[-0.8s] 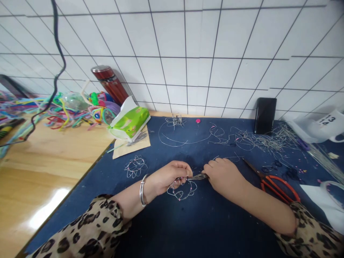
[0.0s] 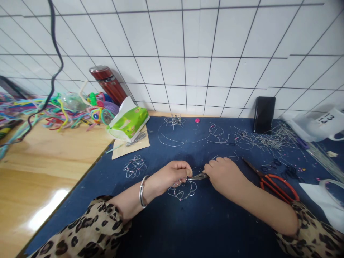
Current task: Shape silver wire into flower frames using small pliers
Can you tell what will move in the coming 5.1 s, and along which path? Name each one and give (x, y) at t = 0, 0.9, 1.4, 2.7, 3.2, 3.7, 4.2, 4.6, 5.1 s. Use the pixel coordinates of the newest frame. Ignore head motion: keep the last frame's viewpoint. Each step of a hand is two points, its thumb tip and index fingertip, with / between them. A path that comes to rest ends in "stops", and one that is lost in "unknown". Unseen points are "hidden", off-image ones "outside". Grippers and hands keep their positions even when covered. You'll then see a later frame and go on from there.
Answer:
silver wire flower frame: (182, 188) (183, 187) (183, 188) (184, 183) (184, 181) (184, 184) (185, 185) (185, 186) (183, 179)
small needle-nose pliers: (202, 176) (203, 176) (203, 176) (202, 173) (202, 172) (202, 173) (203, 174) (204, 174) (206, 169)
left hand: (191, 174)/(191, 177) (192, 172)/(192, 177) (192, 173)/(191, 177) (191, 170)/(191, 172) (190, 169)/(190, 171) (191, 171)/(191, 173) (192, 169)/(192, 169) (194, 178)/(190, 173) (190, 168)/(188, 169)
right hand: (210, 170)/(210, 174) (215, 170)/(213, 174) (211, 171)/(212, 175) (216, 169)/(213, 173) (216, 169)/(213, 172) (214, 171)/(213, 174) (215, 171)/(213, 173) (214, 171)/(213, 173) (216, 168)/(215, 169)

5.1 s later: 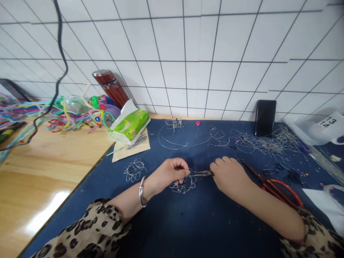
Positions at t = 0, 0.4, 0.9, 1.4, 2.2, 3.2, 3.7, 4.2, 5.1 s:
silver wire flower frame: (183, 183) (185, 181) (188, 179) (190, 179) (192, 174) (190, 175) (192, 175) (194, 176) (195, 177)
left hand: (190, 172)/(188, 173) (190, 170)/(187, 170) (192, 171)/(189, 172) (192, 172)/(189, 173) (191, 171)/(187, 173) (190, 168)/(188, 170) (192, 168)/(189, 171) (192, 171)/(193, 172) (192, 173)/(197, 176)

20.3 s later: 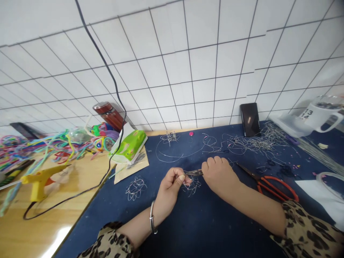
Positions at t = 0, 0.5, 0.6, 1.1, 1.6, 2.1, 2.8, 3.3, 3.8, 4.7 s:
silver wire flower frame: (190, 184) (187, 185) (187, 185) (187, 182) (188, 185) (187, 187) (181, 177) stops
small needle-nose pliers: (199, 173) (200, 173) (200, 173) (199, 173) (200, 174) (200, 175) (202, 172) (206, 178) (205, 178) (203, 176)
left hand: (184, 175)/(184, 178) (184, 173)/(185, 176) (183, 172)/(184, 176) (182, 173)/(182, 175) (185, 175)/(185, 178) (185, 174)/(185, 178) (178, 167)/(177, 171) stops
right hand: (211, 168)/(209, 172) (207, 171)/(208, 172) (205, 172)/(208, 172) (203, 173)/(206, 172) (203, 170)/(208, 173) (204, 175)/(206, 175) (204, 173)/(208, 171) (213, 164)/(213, 169) (212, 167)/(213, 172) (208, 169)/(208, 171)

